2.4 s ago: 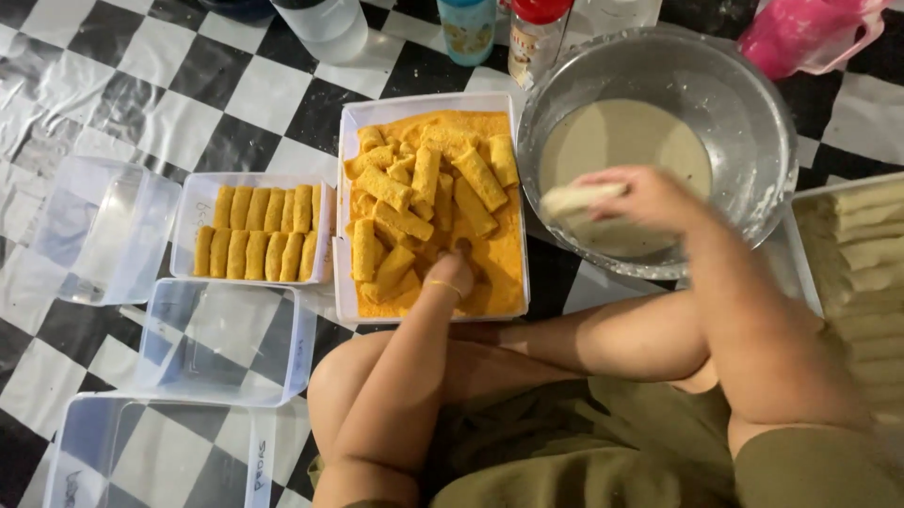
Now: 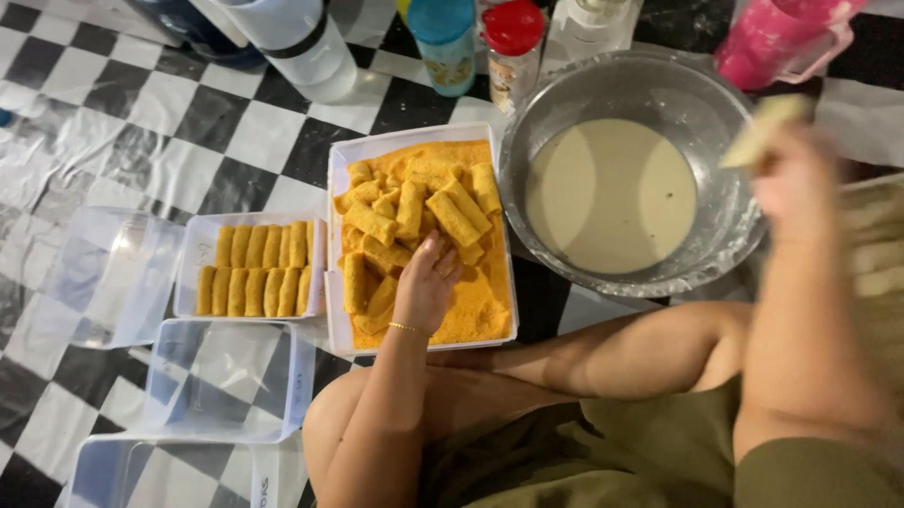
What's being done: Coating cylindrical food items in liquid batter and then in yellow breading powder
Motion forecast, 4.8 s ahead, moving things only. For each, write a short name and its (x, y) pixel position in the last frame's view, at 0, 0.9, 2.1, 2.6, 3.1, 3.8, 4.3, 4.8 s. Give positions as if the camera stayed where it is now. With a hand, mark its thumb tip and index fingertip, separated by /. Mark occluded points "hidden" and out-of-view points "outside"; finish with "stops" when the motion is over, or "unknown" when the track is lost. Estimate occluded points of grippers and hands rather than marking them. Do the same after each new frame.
cylindrical food roll: (763, 131) (616, 185) (473, 279) (474, 300) (489, 292) (487, 277) (437, 173) (437, 173)
cylindrical food roll: hidden hidden hidden hidden hidden (620, 200) (664, 188) (491, 295)
left hand: (435, 239)/(434, 229) (470, 292)/(455, 284) (491, 304)/(470, 276) (465, 266)/(457, 272) (505, 302)/(482, 284) (494, 279)/(480, 276) (461, 275)/(442, 259) (473, 264)/(472, 275)
right hand: (772, 138)/(794, 138) (606, 168)/(596, 171) (591, 186)/(589, 177) (846, 253)/(866, 252) unknown

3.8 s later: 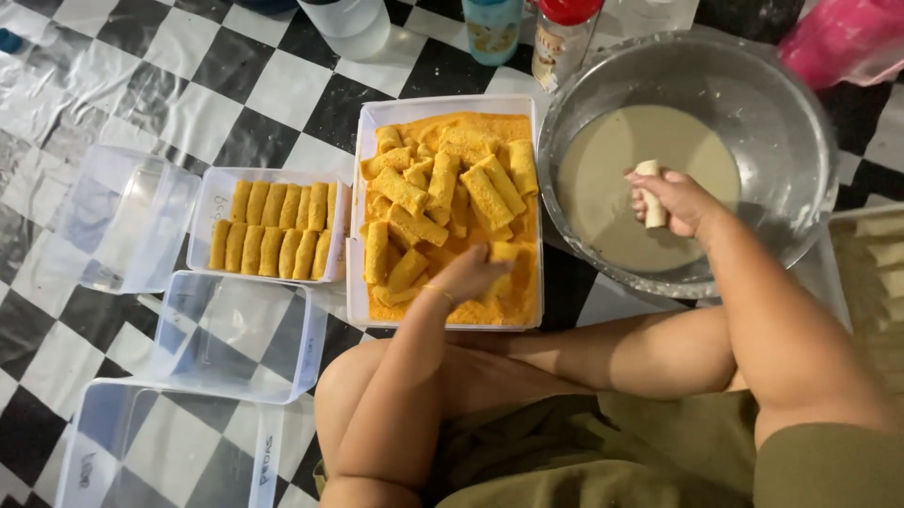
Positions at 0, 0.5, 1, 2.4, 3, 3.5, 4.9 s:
cylindrical food roll: (501, 262) (459, 151) stops
cylindrical food roll: (650, 193) (697, 184) (510, 283) (505, 255) (379, 240) (399, 248) (399, 248)
cylindrical food roll: hidden hidden hidden (880, 175) (651, 198) (695, 191) (491, 262)
left hand: (514, 267)/(498, 262) (480, 260)/(460, 242) (491, 248)/(487, 259) (508, 279)/(503, 240) (417, 253)/(393, 232) (510, 273)/(497, 242) (466, 234)/(477, 237)
right hand: (631, 178)/(632, 169) (694, 196)/(701, 184) (538, 258)/(528, 252) (882, 143)/(865, 140) (655, 180)/(645, 184) (697, 198)/(709, 185) unknown

